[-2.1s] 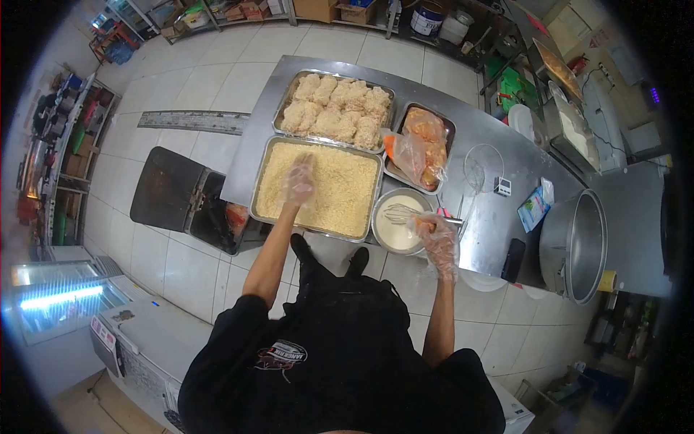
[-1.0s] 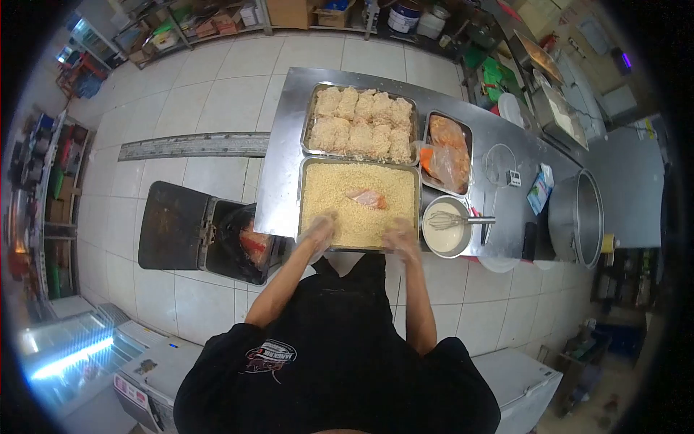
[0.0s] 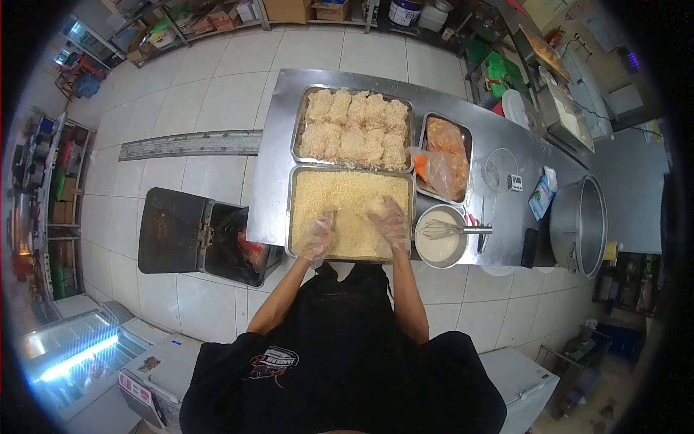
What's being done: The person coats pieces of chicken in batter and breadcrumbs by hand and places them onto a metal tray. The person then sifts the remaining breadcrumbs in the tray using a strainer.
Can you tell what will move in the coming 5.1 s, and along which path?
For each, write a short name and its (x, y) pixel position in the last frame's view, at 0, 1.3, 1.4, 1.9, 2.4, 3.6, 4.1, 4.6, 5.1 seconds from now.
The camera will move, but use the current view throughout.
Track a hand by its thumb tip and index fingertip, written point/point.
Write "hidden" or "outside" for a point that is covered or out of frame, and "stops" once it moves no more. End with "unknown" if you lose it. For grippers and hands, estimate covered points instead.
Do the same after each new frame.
chicken piece: (375, 205) (373, 205) (362, 208) (346, 229) (347, 205) (377, 213) (380, 210) (391, 137) (394, 152)
left hand: (330, 232)/(332, 213) (319, 225)/(323, 210) (329, 232)/(326, 213) (332, 229)/(333, 222) (357, 220)/(359, 198) (350, 227)/(345, 202) (317, 239)/(299, 214) (289, 239)/(274, 211) (282, 240)/(269, 210)
right hand: (367, 214)/(383, 198) (368, 211)/(382, 197) (363, 219)/(371, 202) (355, 236)/(359, 227) (390, 221)/(396, 214) (370, 206)/(379, 203) (367, 203)/(376, 201) (383, 127)/(388, 129) (406, 168)/(414, 169)

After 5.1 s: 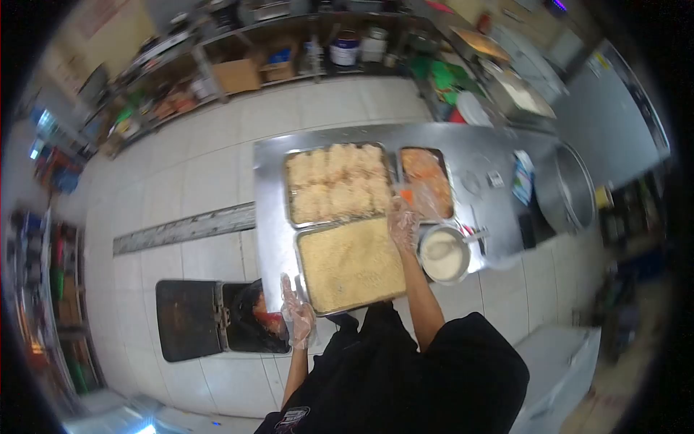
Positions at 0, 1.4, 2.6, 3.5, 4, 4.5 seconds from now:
chicken piece: hidden (450, 200) (495, 227) (431, 265) (454, 262) (463, 267)
clear plastic bag with orange label: (419, 199) (412, 191) (399, 172) (261, 326) stops
left hand: (306, 304)/(287, 280) (458, 190)/(462, 190) (421, 203)/(416, 196) (438, 273)/(430, 257) (444, 264)/(440, 263) (357, 274)/(359, 266)
right hand: (396, 205)/(403, 205) (450, 195)/(448, 190) (506, 217)/(498, 212) (441, 255)/(438, 246) (462, 257)/(464, 255) (461, 269)/(464, 262)

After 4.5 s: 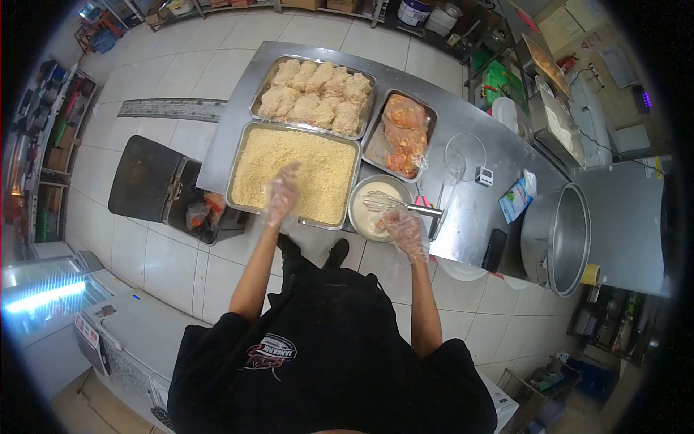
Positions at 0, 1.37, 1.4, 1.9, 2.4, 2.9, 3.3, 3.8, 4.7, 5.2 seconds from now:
chicken piece: (385, 224) (284, 164) (284, 164) (288, 173) (296, 161) (288, 178) (267, 164) (311, 158) (314, 172) (300, 164)
left hand: (278, 177)/(280, 168) (251, 184)/(256, 178) (252, 184)/(258, 180) (270, 178)/(274, 167) (267, 176)/(271, 157) (269, 180)/(276, 179) (271, 175)/(271, 157) (268, 182)/(273, 162) (280, 173)/(280, 152) (265, 184)/(263, 163)
right hand: (379, 223)/(389, 219) (310, 193)/(316, 182) (306, 198)/(313, 187) (299, 186)/(305, 181) (288, 163)/(307, 152) (296, 192)/(302, 184) (302, 176)/(314, 170) (300, 165)/(319, 148) (307, 170)/(319, 169) (298, 176)/(302, 161)

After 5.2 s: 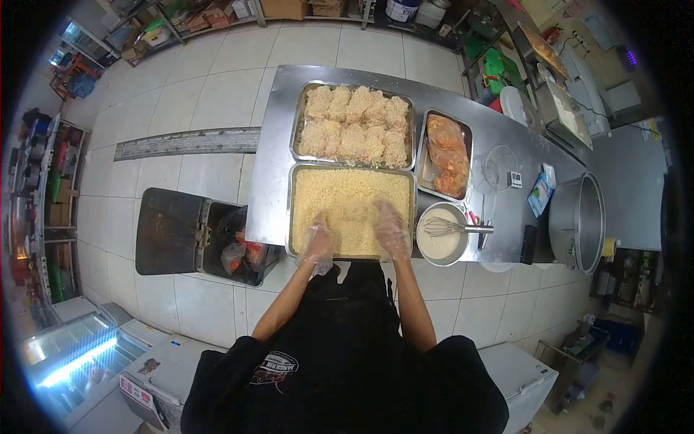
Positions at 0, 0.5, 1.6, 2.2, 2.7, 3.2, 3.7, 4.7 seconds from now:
chicken piece: (371, 208) (352, 221) (360, 205) (350, 219) (343, 204) (367, 208) (369, 152) (374, 145)
left hand: (330, 230)/(322, 208) (340, 228)/(339, 212) (332, 230)/(331, 208) (339, 230)/(333, 208) (350, 220)/(351, 194) (328, 221)/(322, 199) (288, 227)/(288, 201) (361, 231)/(355, 200)
right hand: (371, 221)/(373, 206) (361, 232)/(369, 222) (366, 213)/(374, 195) (360, 230)/(369, 221) (381, 219)/(390, 213) (350, 209)/(365, 201) (357, 148)/(366, 147) (444, 171)/(455, 169)

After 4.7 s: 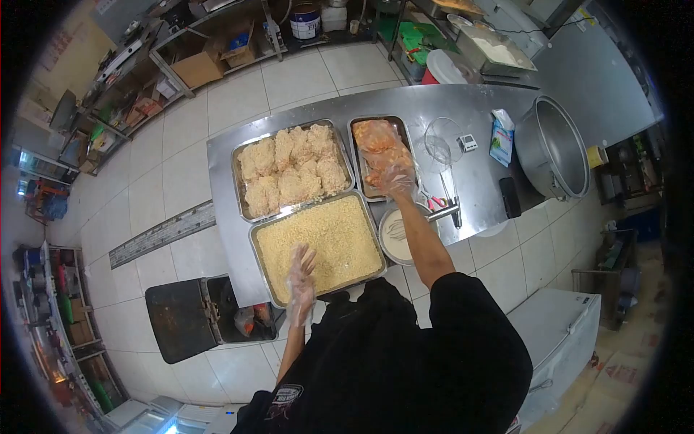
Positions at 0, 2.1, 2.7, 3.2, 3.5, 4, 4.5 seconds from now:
chicken piece: (388, 174) (430, 241) (353, 236) (314, 248) (313, 258) (333, 234) (317, 261)
left hand: (314, 272)/(299, 247) (306, 261)/(313, 248) (300, 278)/(293, 262) (292, 264)/(298, 262) (303, 262)/(300, 250) (308, 267)/(305, 253) (304, 274)/(299, 260)
right hand: (390, 171)/(399, 164) (426, 242)/(430, 238) (365, 232)/(369, 224) (335, 265)/(337, 252) (334, 260)/(336, 254) (327, 243)/(335, 221) (331, 265)/(335, 250)

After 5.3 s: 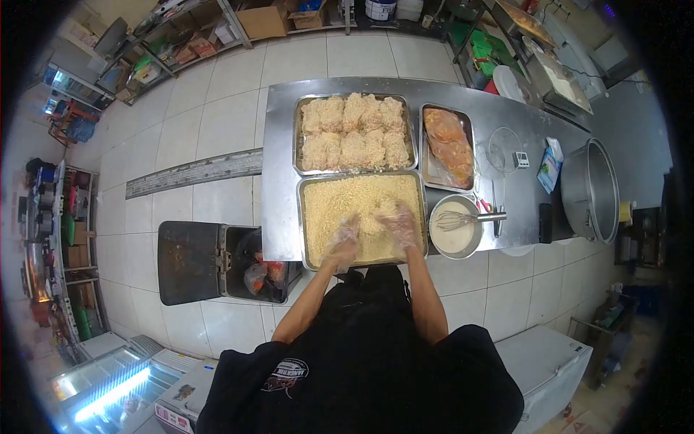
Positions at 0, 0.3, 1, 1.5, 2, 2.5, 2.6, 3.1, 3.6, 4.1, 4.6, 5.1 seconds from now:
chicken piece: (386, 208) (367, 213) (358, 239) (346, 216) (362, 216) (359, 234) (367, 234) (388, 214) (381, 217) (338, 132) (347, 142) (353, 147)
left hand: (353, 236)/(357, 216) (338, 243)/(336, 222) (352, 236)/(340, 216) (355, 227)/(355, 203) (343, 244)/(338, 222) (347, 239)/(339, 220) (356, 239)/(351, 218) (357, 229)/(351, 205) (315, 239)/(301, 214) (284, 181)/(265, 161) (303, 115)/(293, 98) (311, 109)/(310, 97)
right hand: (380, 214)/(386, 201) (389, 223)/(392, 210) (373, 239)/(379, 227) (393, 218)/(401, 211) (377, 220)/(380, 200) (369, 238)/(376, 227) (378, 234)/(386, 222) (374, 214)/(389, 211) (364, 222)/(374, 212) (332, 127)/(337, 125) (343, 125)/(348, 117) (327, 105)/(331, 95)

